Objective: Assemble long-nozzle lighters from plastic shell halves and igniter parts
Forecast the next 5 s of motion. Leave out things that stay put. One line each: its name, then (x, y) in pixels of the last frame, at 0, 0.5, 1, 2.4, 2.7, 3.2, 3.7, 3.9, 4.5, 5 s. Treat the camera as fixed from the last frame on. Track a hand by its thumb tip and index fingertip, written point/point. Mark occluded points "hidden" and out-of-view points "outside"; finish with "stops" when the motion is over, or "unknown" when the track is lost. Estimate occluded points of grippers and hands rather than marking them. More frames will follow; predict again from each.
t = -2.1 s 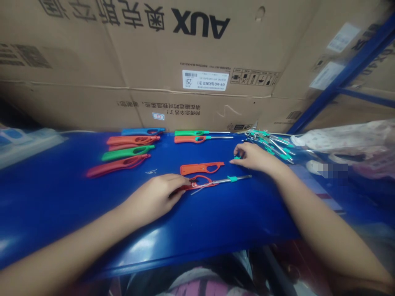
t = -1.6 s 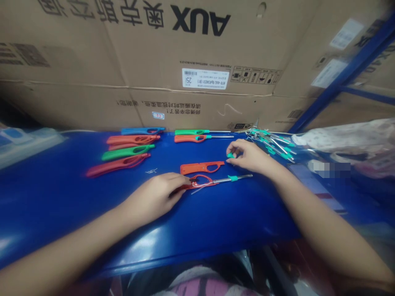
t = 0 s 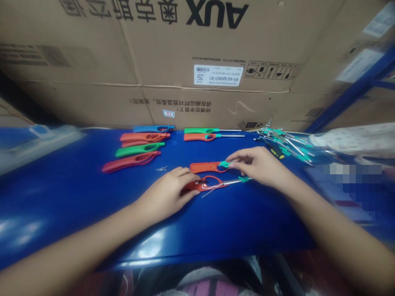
teal plastic trigger: (225, 164) (208, 184) (208, 183) (209, 185) (207, 184) stops
left hand: (197, 190)/(201, 182) (197, 191)/(201, 184) (198, 192)/(202, 185) (200, 193)/(209, 186) (198, 192)/(208, 186) (197, 190)/(204, 187) (197, 191)/(207, 188) (197, 190)/(208, 188) stops
right hand: (229, 166)/(226, 165) (216, 183)/(215, 186) (216, 186)/(216, 190) (217, 189)/(215, 189) (216, 194)/(213, 195) (220, 184)/(220, 186) (217, 181)/(216, 185) (218, 183)/(216, 188) stops

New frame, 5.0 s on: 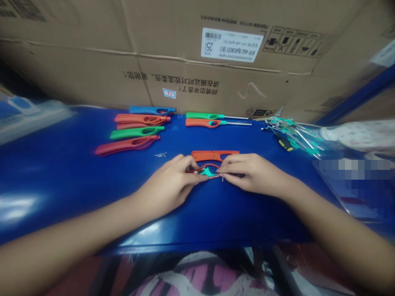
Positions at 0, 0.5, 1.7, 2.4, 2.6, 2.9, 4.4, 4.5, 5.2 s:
orange lighter shell half with metal nozzle: (202, 173) (203, 176) (203, 173) (205, 171) (205, 171) (201, 172) (203, 171) (203, 171) (194, 174)
left hand: (199, 180)/(212, 180) (199, 180)/(205, 175) (198, 182)/(209, 174) (196, 181)/(208, 175) (200, 179)/(209, 173) (197, 178)/(203, 167) (192, 176)/(198, 172) (191, 176)/(197, 173) (208, 173)/(215, 157)
right hand: (224, 175)/(219, 178) (218, 174)/(219, 176) (214, 173)/(215, 174) (211, 173)/(214, 174) (212, 173)/(215, 173) (218, 174)/(218, 172) (287, 133)/(285, 130) (294, 130)/(290, 126) (216, 166)/(223, 165)

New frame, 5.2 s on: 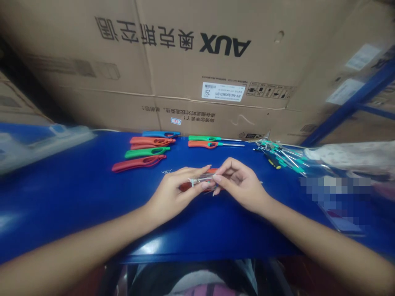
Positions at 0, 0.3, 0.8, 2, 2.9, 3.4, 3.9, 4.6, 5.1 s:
orange lighter shell half with metal nozzle: (197, 187) (201, 188) (203, 187) stops
clear lighter gas tank: (202, 180) (195, 175) (200, 183) (197, 186) stops
left hand: (208, 186)/(214, 173) (204, 181)/(205, 181) (205, 189)/(201, 185) (204, 189)/(207, 186) stops
right hand: (214, 179)/(219, 179) (211, 196)/(209, 194) (212, 193)/(210, 193) (213, 187)/(213, 189) (213, 188)/(215, 191) (212, 187)/(215, 191) (212, 187)/(214, 191) stops

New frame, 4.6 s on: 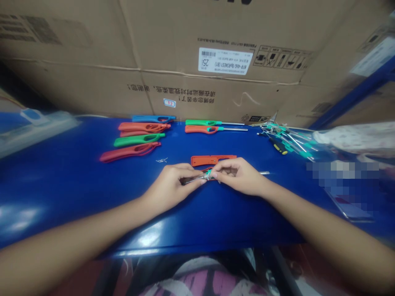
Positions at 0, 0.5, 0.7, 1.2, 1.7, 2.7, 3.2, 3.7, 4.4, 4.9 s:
left hand: (204, 181)/(208, 177) (204, 181)/(208, 177) (204, 180)/(208, 177) (205, 179)/(210, 175) (205, 179)/(210, 176) (206, 179)/(210, 176) (207, 177)/(211, 175) (201, 178)/(204, 174) (196, 186)/(196, 175) (196, 179)/(200, 177)
right hand: (210, 176)/(212, 180) (210, 176)/(210, 179) (210, 176)/(210, 179) (210, 174)/(211, 176) (209, 173)/(213, 175) (210, 172)/(212, 175) (210, 172)/(211, 177) (215, 177)/(209, 169) (214, 180)/(204, 173) (215, 176)/(206, 173)

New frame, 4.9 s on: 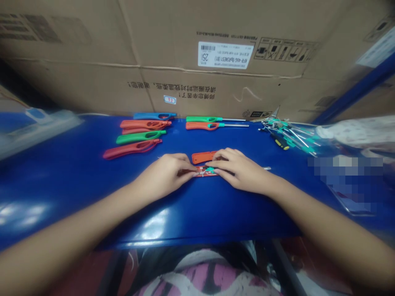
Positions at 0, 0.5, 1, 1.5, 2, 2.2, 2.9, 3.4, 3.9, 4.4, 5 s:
right hand: (216, 171)/(206, 168) (215, 173)/(213, 171) (216, 173)/(214, 174) (215, 171)/(215, 172) (220, 171)/(216, 174) (221, 171)/(217, 173) (212, 174)/(206, 171) (210, 171)/(208, 170) (212, 170)/(209, 171) (215, 170)/(209, 170) (213, 178)/(209, 175)

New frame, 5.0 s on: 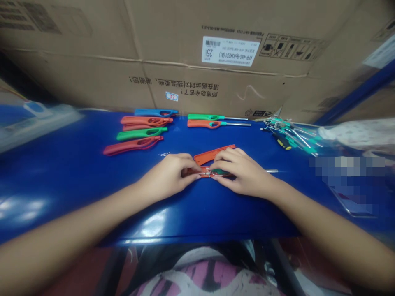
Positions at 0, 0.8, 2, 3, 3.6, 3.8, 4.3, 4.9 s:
orange lighter shell half with metal nozzle: (206, 174) (211, 172) (211, 175) (213, 175) (211, 176) (211, 175) (208, 171) (211, 163)
orange lighter shell cover half: (212, 155) (213, 149) (210, 170) (212, 171) (210, 172) (210, 170) (207, 166) (211, 158)
left hand: (200, 176)/(204, 174) (200, 164)/(209, 147) (195, 177)/(203, 170) (200, 178)/(205, 171) (199, 178)/(202, 173) (199, 178)/(201, 171) (203, 173)/(204, 166) (201, 165)/(201, 163)
right hand: (214, 177)/(210, 173) (230, 148)/(232, 150) (225, 175)/(218, 166) (225, 177)/(218, 166) (224, 177)/(219, 167) (222, 177)/(218, 167) (220, 171)/(218, 168) (230, 164)/(227, 161)

